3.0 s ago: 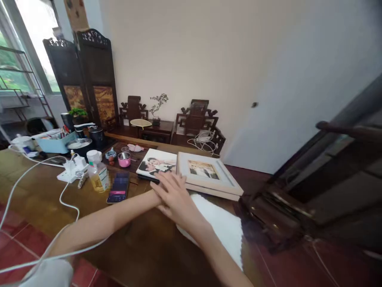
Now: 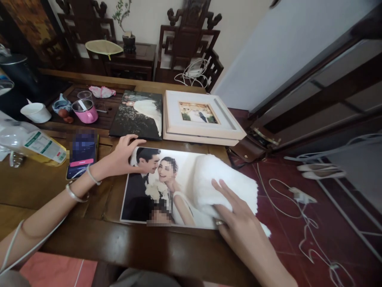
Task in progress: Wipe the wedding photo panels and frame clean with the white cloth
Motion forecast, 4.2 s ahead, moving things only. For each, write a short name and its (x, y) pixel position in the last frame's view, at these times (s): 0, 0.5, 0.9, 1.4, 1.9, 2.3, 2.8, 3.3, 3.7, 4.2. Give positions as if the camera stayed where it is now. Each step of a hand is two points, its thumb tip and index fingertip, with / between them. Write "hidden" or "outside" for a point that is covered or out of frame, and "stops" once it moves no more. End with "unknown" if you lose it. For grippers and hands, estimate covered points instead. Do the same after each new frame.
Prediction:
white cloth: (226, 190) (220, 174) (208, 171) (204, 181) (204, 166) (208, 219) (202, 163) (199, 207) (197, 167) (206, 180)
left hand: (148, 174)/(148, 144) (139, 188)/(150, 165) (146, 195)/(154, 168) unknown
right hand: (223, 215)/(210, 216) (230, 205)/(236, 221) (210, 193)/(206, 200) (200, 208)/(198, 218) (199, 185)/(199, 191) (207, 251)/(215, 271) (195, 182)/(192, 185) (205, 240)/(207, 253) (188, 188)/(186, 191) (206, 203)/(205, 213)

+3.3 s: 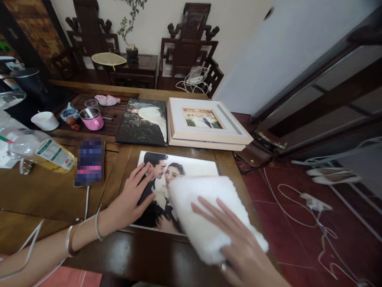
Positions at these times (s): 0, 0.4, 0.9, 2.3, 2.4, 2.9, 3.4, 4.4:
white cloth: (212, 215) (207, 173) (217, 187) (220, 222) (220, 200) (212, 208) (210, 169) (213, 211)
right hand: (220, 251)/(223, 266) (198, 194)/(195, 198) (217, 211)/(217, 222) (226, 265)/(230, 283) (222, 232)/(221, 241) (209, 243)/(204, 249) (201, 187)/(192, 183) (211, 234)/(207, 240)

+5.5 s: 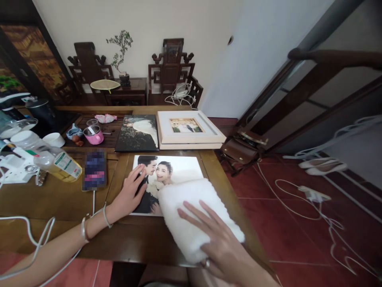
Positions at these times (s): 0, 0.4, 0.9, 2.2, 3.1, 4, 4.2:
white cloth: (195, 215) (196, 172) (192, 186) (177, 197) (198, 166) (193, 200) (190, 192)
right hand: (205, 250)/(205, 260) (189, 187)/(184, 186) (192, 206)/(187, 208) (181, 225)/(179, 225) (190, 183)/(186, 181) (184, 227)/(183, 228) (187, 219)/(184, 220)

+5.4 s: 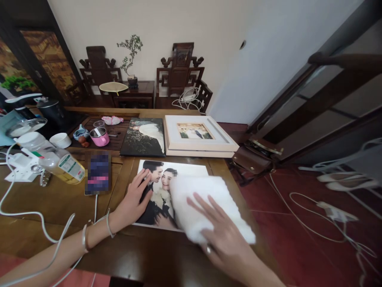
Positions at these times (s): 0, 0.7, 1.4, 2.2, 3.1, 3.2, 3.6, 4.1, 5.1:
white cloth: (206, 206) (202, 184) (205, 173) (199, 177) (186, 179) (179, 191) (210, 192) (184, 205) (179, 185)
right hand: (204, 236)/(204, 244) (197, 205)/(194, 208) (199, 188)/(195, 189) (192, 193)/(187, 192) (175, 199)/(169, 193) (169, 217)/(164, 211) (203, 211)/(199, 215) (182, 240)/(181, 241) (178, 211)/(170, 208)

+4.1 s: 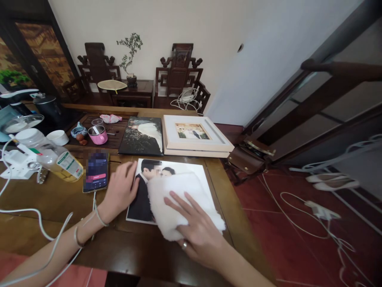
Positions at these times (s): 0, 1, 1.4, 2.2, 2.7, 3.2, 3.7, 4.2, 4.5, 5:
white cloth: (181, 203) (176, 184) (174, 182) (175, 182) (191, 183) (211, 187) (201, 188) (196, 172) (199, 216) (198, 180)
left hand: (137, 178)/(137, 162) (112, 169)/(90, 152) (113, 163)/(91, 150) (111, 164)/(87, 149) (111, 164)/(89, 148) (128, 165)/(119, 147) (152, 189)/(156, 172) (150, 189)/(153, 170) (152, 190)/(155, 169) (149, 187)/(152, 168)
right hand: (179, 235)/(177, 237) (175, 208)/(168, 206) (174, 207)/(167, 204) (174, 209)/(168, 207) (193, 207)/(190, 212) (207, 206)/(207, 213) (201, 215)/(197, 220) (192, 191)/(187, 192) (202, 246)/(206, 257) (195, 203)/(192, 207)

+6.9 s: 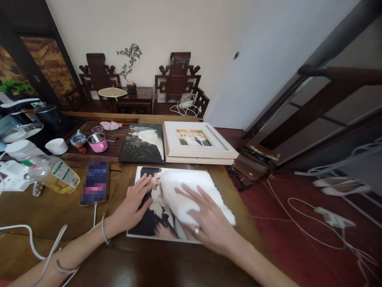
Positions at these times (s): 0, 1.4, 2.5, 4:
white cloth: (194, 196) (189, 197) (165, 179) (211, 234)
left hand: (151, 199)/(157, 183) (148, 194)/(153, 178) (155, 203)/(161, 195) (152, 197)/(157, 180)
right hand: (187, 222)/(185, 223) (183, 222)/(176, 217) (171, 201)/(156, 192) (215, 276)/(215, 286)

